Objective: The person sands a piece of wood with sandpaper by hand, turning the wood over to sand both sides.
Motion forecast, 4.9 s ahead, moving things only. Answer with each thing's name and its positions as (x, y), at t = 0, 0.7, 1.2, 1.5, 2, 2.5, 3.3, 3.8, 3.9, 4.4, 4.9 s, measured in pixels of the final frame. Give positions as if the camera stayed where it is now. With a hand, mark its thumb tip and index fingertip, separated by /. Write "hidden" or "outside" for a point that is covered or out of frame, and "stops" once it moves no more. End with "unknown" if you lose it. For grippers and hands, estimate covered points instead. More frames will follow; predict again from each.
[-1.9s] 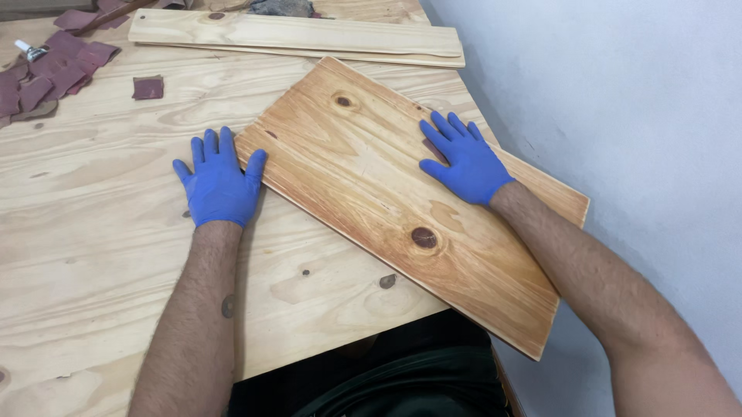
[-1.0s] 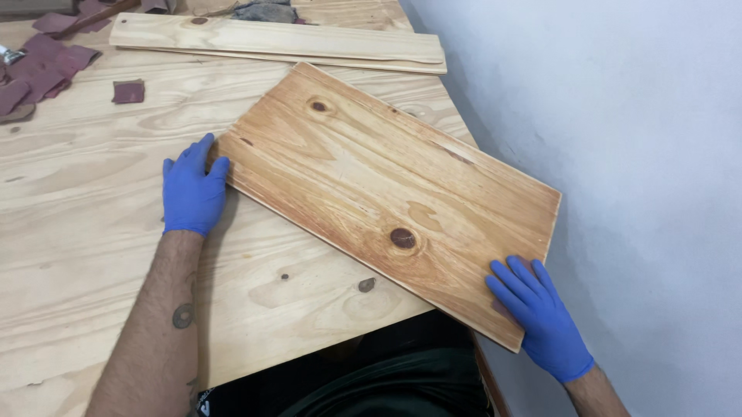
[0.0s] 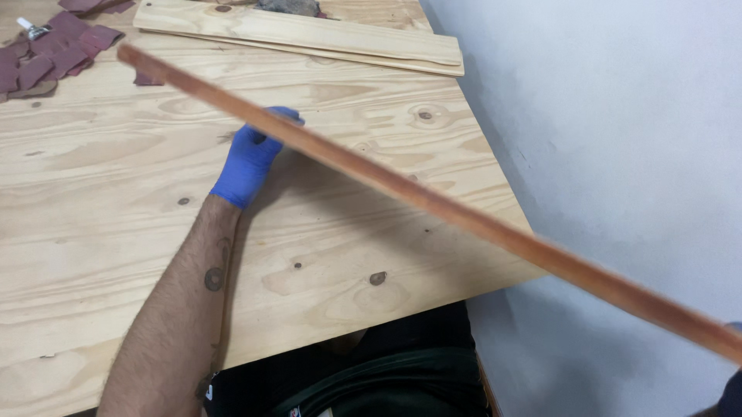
stained wooden board: (400, 191) (410, 165) (396, 170) (399, 176) (396, 181) (405, 184) (398, 184) stops
maroon sandpaper square: (610, 302) (651, 187) (524, 241) (522, 242) (523, 241) (504, 247) (495, 272) (502, 249) (493, 300) (529, 178) (509, 240)
left hand: (272, 128)/(269, 105) (248, 119)/(233, 151) (262, 143)/(234, 164) (266, 154)/(230, 157) (289, 171)/(245, 137) (314, 174)/(281, 138) (313, 172)/(285, 134) (309, 170)/(281, 134) stops

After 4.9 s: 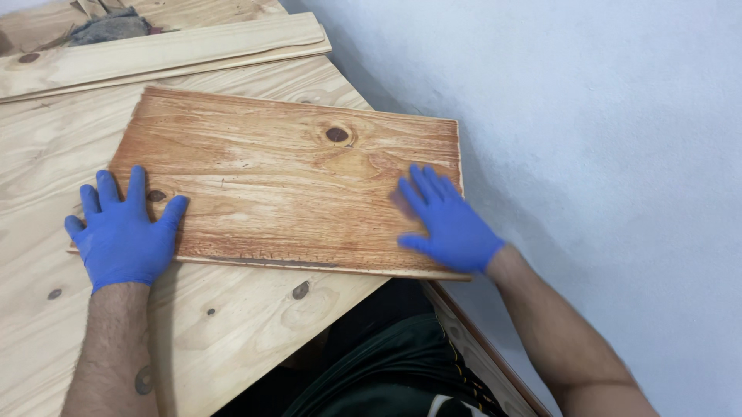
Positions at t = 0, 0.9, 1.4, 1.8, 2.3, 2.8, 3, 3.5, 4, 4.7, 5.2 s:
stained wooden board: (286, 180) (288, 181) (293, 183) (293, 177) (298, 183) (299, 187) (299, 185) (302, 185) (294, 190) (302, 190) (299, 185)
maroon sandpaper square: (408, 200) (419, 128) (360, 170) (305, 247) (287, 164) (276, 118) (223, 226) (241, 143) (257, 115) (216, 116) (171, 145)
left hand: (181, 198)/(141, 170) (181, 197)/(144, 171) (180, 194)/(143, 167) (177, 194)/(137, 164) (172, 187)/(126, 164) (157, 185)/(100, 165) (152, 182)/(98, 165) (149, 186)/(104, 168) (168, 202)/(123, 169) (97, 198)/(98, 176) (103, 194)/(110, 178)
right hand: (395, 238)/(401, 176) (391, 160)/(416, 112) (355, 218)/(347, 153) (321, 314)/(286, 227) (286, 224)/(278, 153) (251, 165)/(264, 110) (225, 287)/(210, 206) (228, 202)/(236, 136) (242, 161)/(251, 106) (207, 168)/(206, 110) (175, 204)/(159, 143)

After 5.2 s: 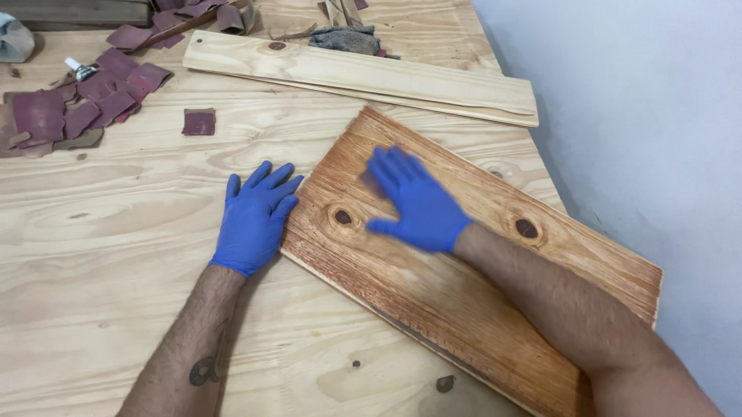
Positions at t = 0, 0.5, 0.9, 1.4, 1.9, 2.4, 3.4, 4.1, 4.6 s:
stained wooden board: (470, 257) (469, 257) (466, 256) (462, 259) (454, 252) (460, 256) (461, 257) (456, 254) (456, 253)
maroon sandpaper square: (378, 177) (324, 187) (316, 193) (438, 169) (477, 210) (521, 313) (545, 278) (615, 264) (586, 375)
left hand: (297, 193)/(304, 177) (300, 183)/(270, 157) (298, 181)/(263, 149) (295, 184)/(269, 162) (292, 185)/(271, 164) (434, 237)/(401, 194) (435, 240)/(405, 196) (436, 241)/(404, 200) (439, 246)/(406, 201)
right hand: (361, 235)/(364, 168) (321, 222)/(311, 170) (295, 240)/(298, 178) (409, 215)/(422, 160) (452, 264)/(451, 203) (520, 387)/(490, 295) (510, 325)/(528, 256) (578, 288)/(614, 249) (548, 416)/(590, 353)

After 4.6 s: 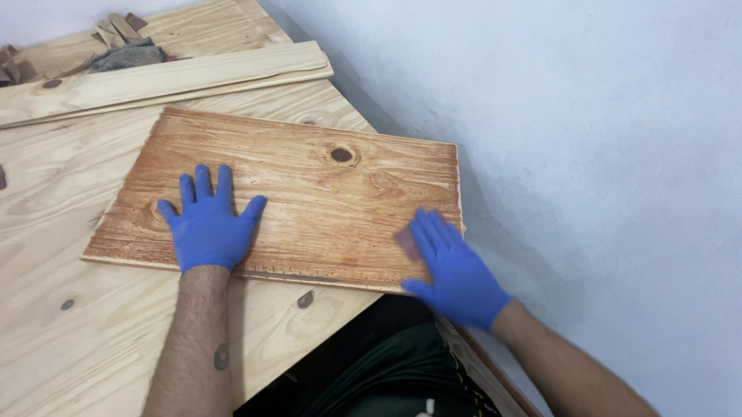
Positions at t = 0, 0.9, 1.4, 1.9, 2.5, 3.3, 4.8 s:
stained wooden board: (290, 197) (294, 197) (312, 212) (330, 206) (332, 198) (336, 193) (339, 202)
maroon sandpaper square: (413, 241) (422, 190) (387, 141) (372, 152) (374, 145) (419, 168) (440, 124)
left hand: (263, 194)/(226, 171) (260, 200)/(225, 171) (316, 254)/(276, 212) (329, 253)/(280, 221) (436, 180)/(397, 141) (456, 219)/(429, 163) (461, 149)/(445, 106)
right hand: (398, 286)/(412, 223) (400, 229)/(421, 173) (387, 168)/(379, 124) (389, 178)/(357, 140) (376, 118)/(367, 87) (380, 102)/(371, 82) (444, 42)/(413, 57)

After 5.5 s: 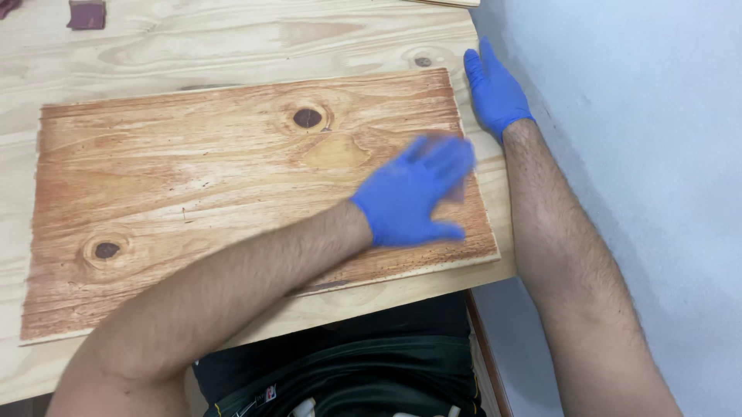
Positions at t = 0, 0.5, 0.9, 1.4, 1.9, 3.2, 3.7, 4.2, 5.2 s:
stained wooden board: (255, 195) (255, 195) (255, 195) (262, 188) (270, 180) (272, 179) (274, 178) (271, 188) (268, 181)
maroon sandpaper square: (445, 168) (454, 257) (316, 86) (370, 160) (385, 249) (342, 238) (125, 121) (102, 148) (261, 193)
left hand: (462, 230)/(467, 152) (440, 323)/(484, 248) (366, 116)/(333, 59) (387, 212)/(395, 145) (373, 311)/(407, 243) (352, 301)/(367, 221) (161, 149)/(138, 92) (145, 187)/(110, 118) (283, 255)/(278, 177)
right hand: (470, 50)/(486, 39) (454, 60)/(481, 35) (456, 62)/(481, 36) (425, 78)/(458, 46) (426, 77)/(451, 52) (426, 77)/(456, 53) (415, 93)/(427, 46) (373, 107)/(389, 59) (341, 79)/(369, 54)

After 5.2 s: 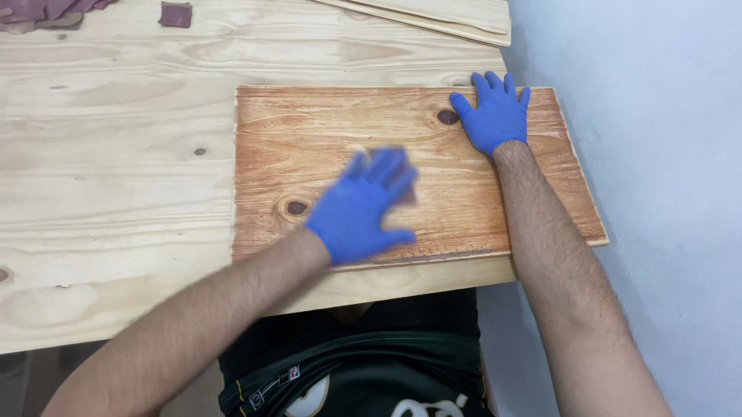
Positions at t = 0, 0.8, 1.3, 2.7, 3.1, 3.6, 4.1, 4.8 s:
stained wooden board: (408, 171) (414, 175) (418, 177) (421, 170) (423, 169) (427, 176) (425, 171) (420, 173)
maroon sandpaper square: (394, 182) (414, 231) (389, 228) (278, 234) (267, 237) (285, 250) (360, 224) (355, 100)
left hand: (409, 238)/(410, 169) (416, 294)/(435, 224) (405, 286)/(407, 211) (334, 288)/(299, 222) (337, 277)/(281, 218) (340, 309)/(301, 234) (373, 297)/(383, 216) (386, 136)/(376, 83)

